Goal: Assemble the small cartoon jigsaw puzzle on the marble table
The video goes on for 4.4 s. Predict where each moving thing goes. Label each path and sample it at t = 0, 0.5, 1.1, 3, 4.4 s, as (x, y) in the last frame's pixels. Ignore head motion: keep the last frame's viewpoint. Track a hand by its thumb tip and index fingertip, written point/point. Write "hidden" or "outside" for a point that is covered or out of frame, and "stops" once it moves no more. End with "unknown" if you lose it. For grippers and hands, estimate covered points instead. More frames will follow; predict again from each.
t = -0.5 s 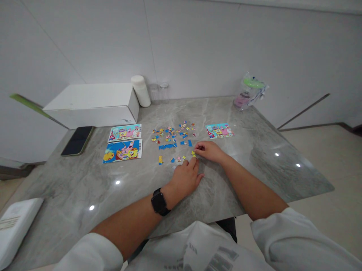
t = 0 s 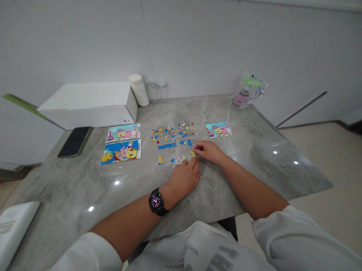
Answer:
right hand: (194, 151)/(195, 153) (195, 153)/(195, 153) (195, 152)/(194, 152) (184, 125)/(182, 125) (187, 135)/(186, 134)

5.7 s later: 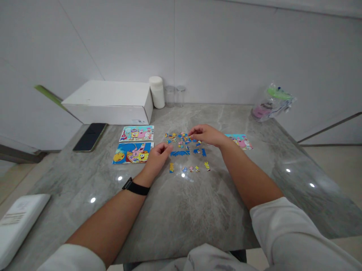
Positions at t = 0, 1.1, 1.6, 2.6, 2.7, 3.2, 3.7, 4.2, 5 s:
blue edge puzzle piece: (189, 136) (174, 147) (176, 147) (206, 154) (207, 154) (207, 157) stops
left hand: (173, 146)/(170, 153) (175, 148)/(175, 152) (174, 147)/(173, 151) (209, 183)/(210, 174) (212, 184)/(211, 174) (211, 186)/(211, 172) stops
right hand: (191, 138)/(188, 137) (177, 152)/(174, 150) (176, 151)/(174, 149) (207, 155)/(207, 153) (207, 155)/(207, 153) (208, 156)/(209, 157) (207, 159)/(208, 159) (207, 158)/(207, 158) (207, 159)/(203, 156)

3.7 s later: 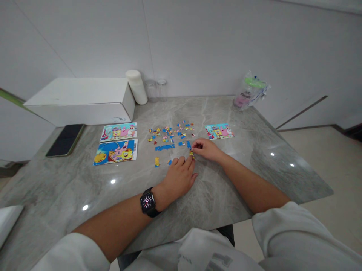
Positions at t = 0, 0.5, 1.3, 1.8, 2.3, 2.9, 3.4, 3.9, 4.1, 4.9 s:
left hand: (196, 175)/(196, 162) (196, 174)/(195, 161) (196, 175)/(195, 160) (196, 175)/(194, 159) (196, 175)/(194, 160) (197, 174)/(195, 162) (197, 175)/(195, 161) (197, 175)/(195, 161) (197, 175)/(195, 162) (202, 188)/(200, 188)
right hand: (192, 150)/(192, 150) (192, 149)/(192, 149) (192, 150)/(188, 147) (192, 151)/(189, 150) (191, 151)/(189, 150) (191, 151)/(189, 151) (192, 151)/(188, 150) (193, 150)/(188, 149) (193, 147)/(190, 145) (194, 141)/(193, 140)

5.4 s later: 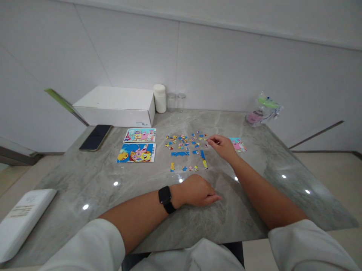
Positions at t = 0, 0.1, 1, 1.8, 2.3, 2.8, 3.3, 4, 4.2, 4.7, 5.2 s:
multicolored puzzle piece: hidden hidden (185, 145) (196, 138) (211, 155) (202, 161) (198, 165) (200, 163) (198, 163) (194, 167) (201, 164)
left hand: (220, 200)/(207, 201) (219, 201)/(207, 201) (219, 202)/(207, 202) (219, 202)/(207, 201) (212, 173)/(207, 178) (201, 162)/(198, 162) (199, 161)/(195, 164) (177, 148)/(180, 147) (186, 162)/(187, 159) (192, 170)/(193, 165) (190, 170)/(190, 166)
right hand: (207, 141)/(206, 143) (200, 143)/(199, 144) (189, 148)/(185, 148) (196, 139)/(195, 139) (212, 155)/(211, 151) (205, 161)/(204, 160) (200, 167)/(198, 162) (201, 165)/(199, 161) (199, 166)/(197, 162) (194, 170)/(193, 165) (202, 167)/(198, 162)

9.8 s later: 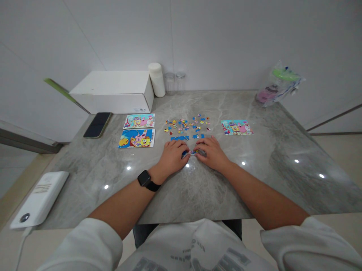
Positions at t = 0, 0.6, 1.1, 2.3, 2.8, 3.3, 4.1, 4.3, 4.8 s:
left hand: (190, 155)/(189, 152) (189, 154)/(190, 151) (190, 155)/(192, 155) (177, 147)/(178, 144) (183, 155)/(184, 151) (165, 144)/(169, 140) (172, 155)/(175, 150) (173, 154)/(175, 149) (153, 126)/(154, 145)
right hand: (196, 154)/(194, 152) (197, 154)/(193, 151) (198, 153)/(196, 150) (199, 152)/(197, 149) (196, 154)/(192, 152) (198, 153)/(194, 150) (199, 152)/(196, 150) (199, 151)/(196, 150) (201, 148)/(198, 147)

